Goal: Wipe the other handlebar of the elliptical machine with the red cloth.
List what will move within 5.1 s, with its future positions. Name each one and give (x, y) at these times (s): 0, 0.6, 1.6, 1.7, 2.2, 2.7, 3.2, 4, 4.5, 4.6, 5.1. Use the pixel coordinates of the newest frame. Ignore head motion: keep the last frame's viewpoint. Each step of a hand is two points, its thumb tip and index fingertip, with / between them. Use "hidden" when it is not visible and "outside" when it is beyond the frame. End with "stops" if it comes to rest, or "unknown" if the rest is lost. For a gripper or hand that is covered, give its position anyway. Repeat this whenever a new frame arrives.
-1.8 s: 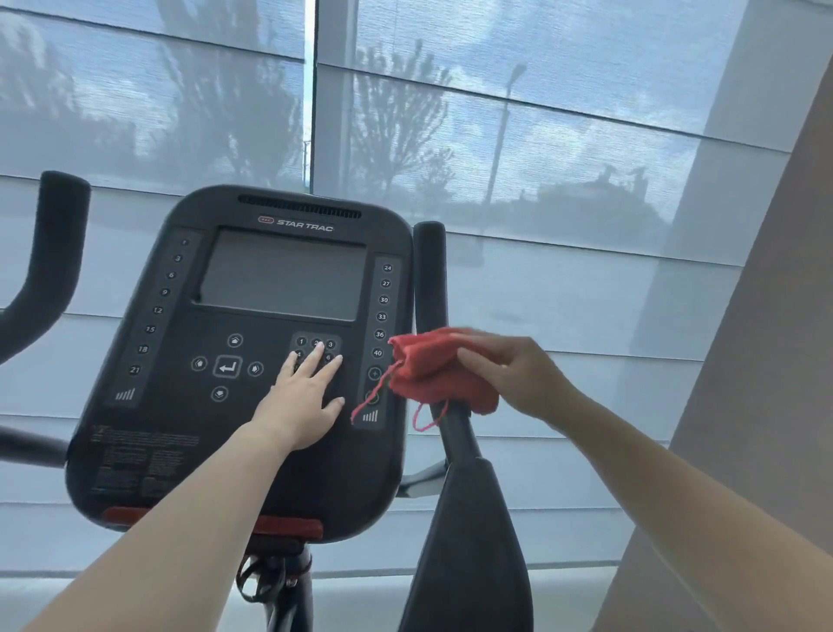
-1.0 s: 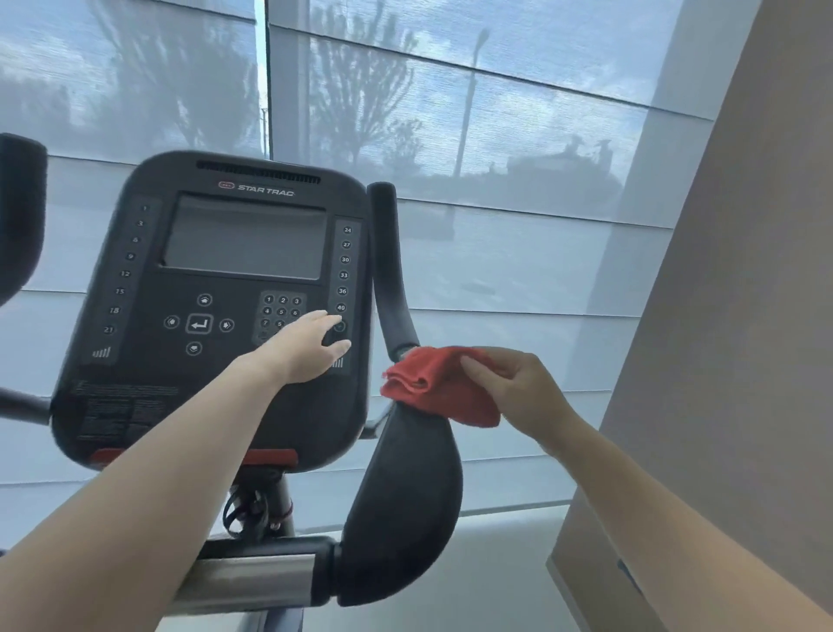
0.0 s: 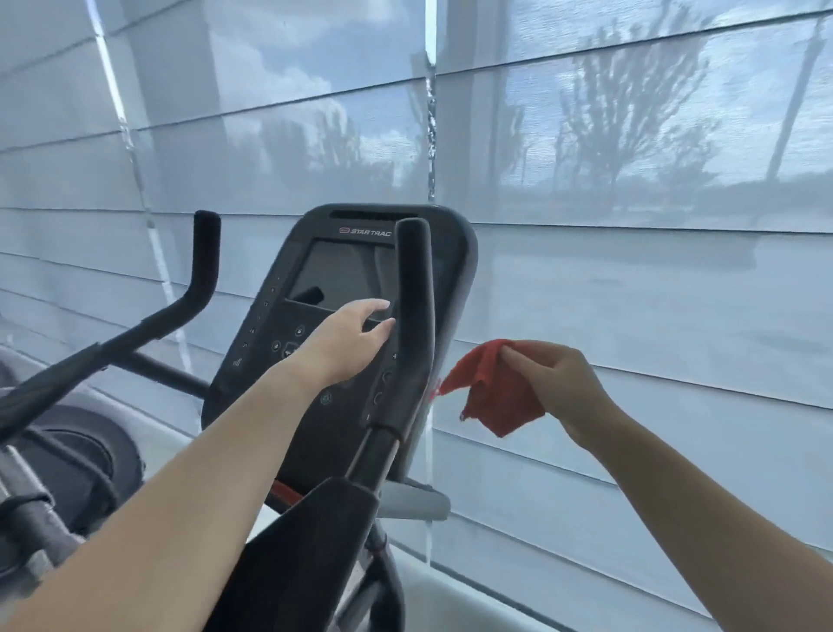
red cloth: (496, 386) (449, 260) (445, 301) (445, 324) (449, 373) (457, 363) (387, 386) (404, 414) (383, 400) (387, 405) (353, 269)
left hand: (395, 318)/(392, 301) (394, 253)/(399, 218) (421, 294)/(408, 237) (421, 293)/(408, 236) (412, 295)/(409, 236) (361, 354)/(365, 307) (336, 347)/(342, 304) (409, 415)/(429, 372) (381, 366)/(406, 354) (395, 388)/(412, 366) (338, 235)/(348, 229)
right hand: (502, 350)/(489, 350) (464, 231)/(451, 230) (444, 285)/(437, 276) (445, 307)/(433, 301) (447, 352)/(439, 344) (458, 347)/(447, 340) (408, 386)/(390, 381) (390, 439)/(419, 378) (411, 405)/(405, 376) (414, 403)/(416, 377) (426, 257)/(433, 226)

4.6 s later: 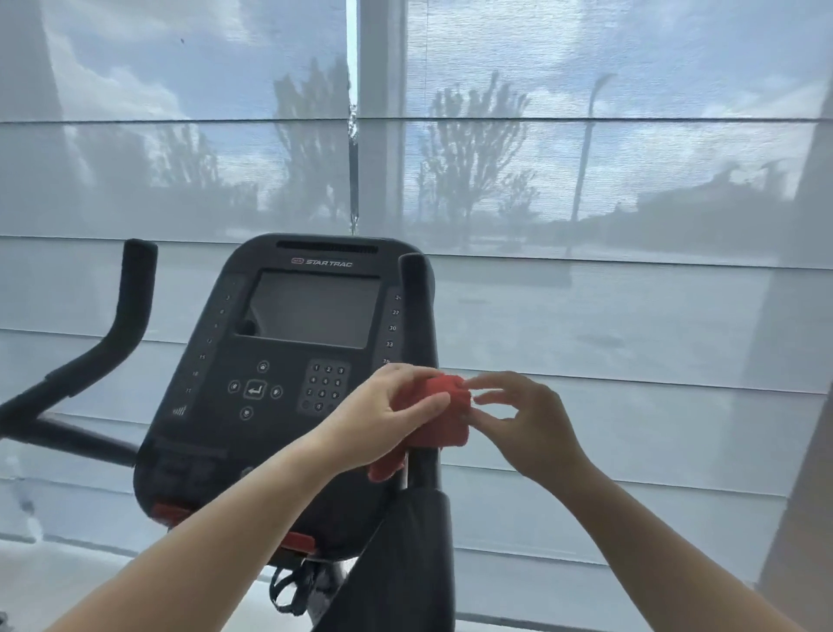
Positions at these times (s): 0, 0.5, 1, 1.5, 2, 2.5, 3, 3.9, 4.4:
red cloth: (436, 416) (374, 299) (396, 312) (395, 353) (418, 386) (418, 427) (409, 486) (394, 594) outside
left hand: (442, 399)/(453, 379) (359, 268)/(367, 262) (389, 275)/(401, 266) (397, 316)/(417, 310) (422, 382)/(426, 358) (424, 425)/(440, 414) (415, 481)/(438, 466) outside/(390, 556) outside/(347, 614)
right hand: (457, 410)/(460, 387) (455, 286)/(455, 261) (416, 283)/(412, 244) (416, 290)/(409, 247) (420, 288)/(412, 255) (454, 314)/(447, 292) (448, 382)/(431, 366) (416, 610)/(396, 532) outside/(372, 604)

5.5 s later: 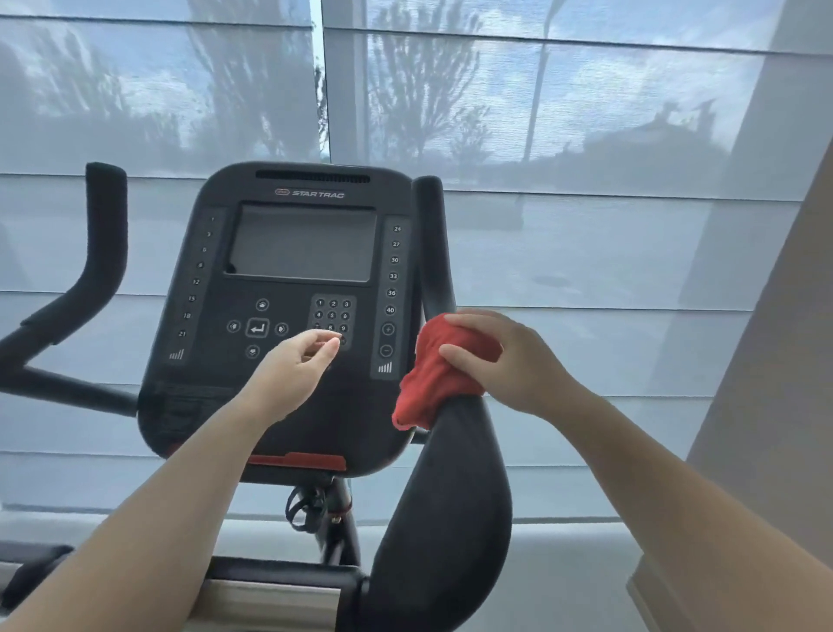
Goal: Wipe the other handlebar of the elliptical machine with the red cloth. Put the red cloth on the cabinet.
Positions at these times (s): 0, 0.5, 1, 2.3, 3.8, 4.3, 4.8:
red cloth: (439, 369) (502, 408) outside hidden hidden hidden hidden
left hand: (334, 342)/(345, 339) (384, 356)/(399, 352) (708, 457)/(718, 435) unknown
right hand: (442, 350)/(440, 321) (526, 401)/(520, 391) (761, 597)/(766, 575) unknown

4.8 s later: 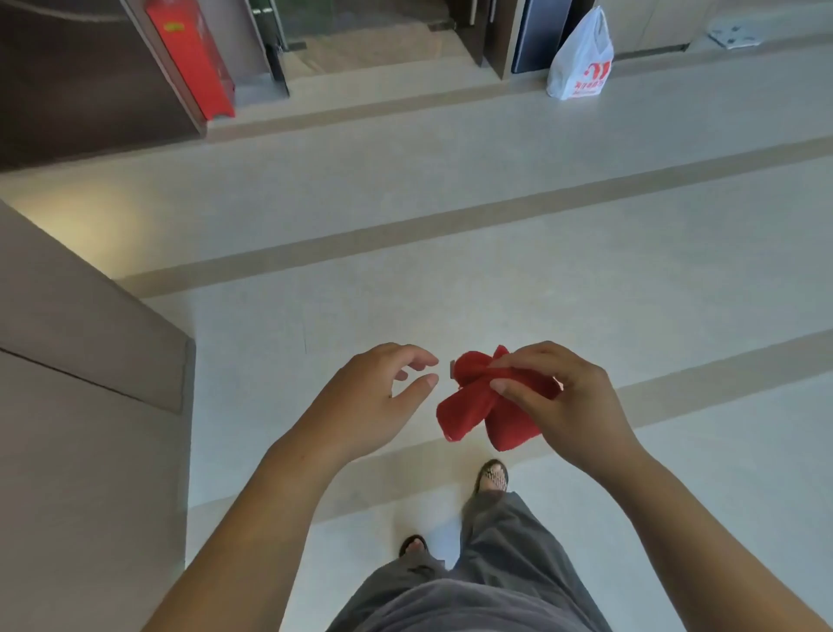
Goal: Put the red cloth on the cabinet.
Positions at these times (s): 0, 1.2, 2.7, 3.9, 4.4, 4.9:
red cloth: (492, 397) outside outside outside outside outside
left hand: (437, 372)/(443, 358) outside outside outside outside outside
right hand: (494, 385)/(490, 369) outside outside outside outside outside

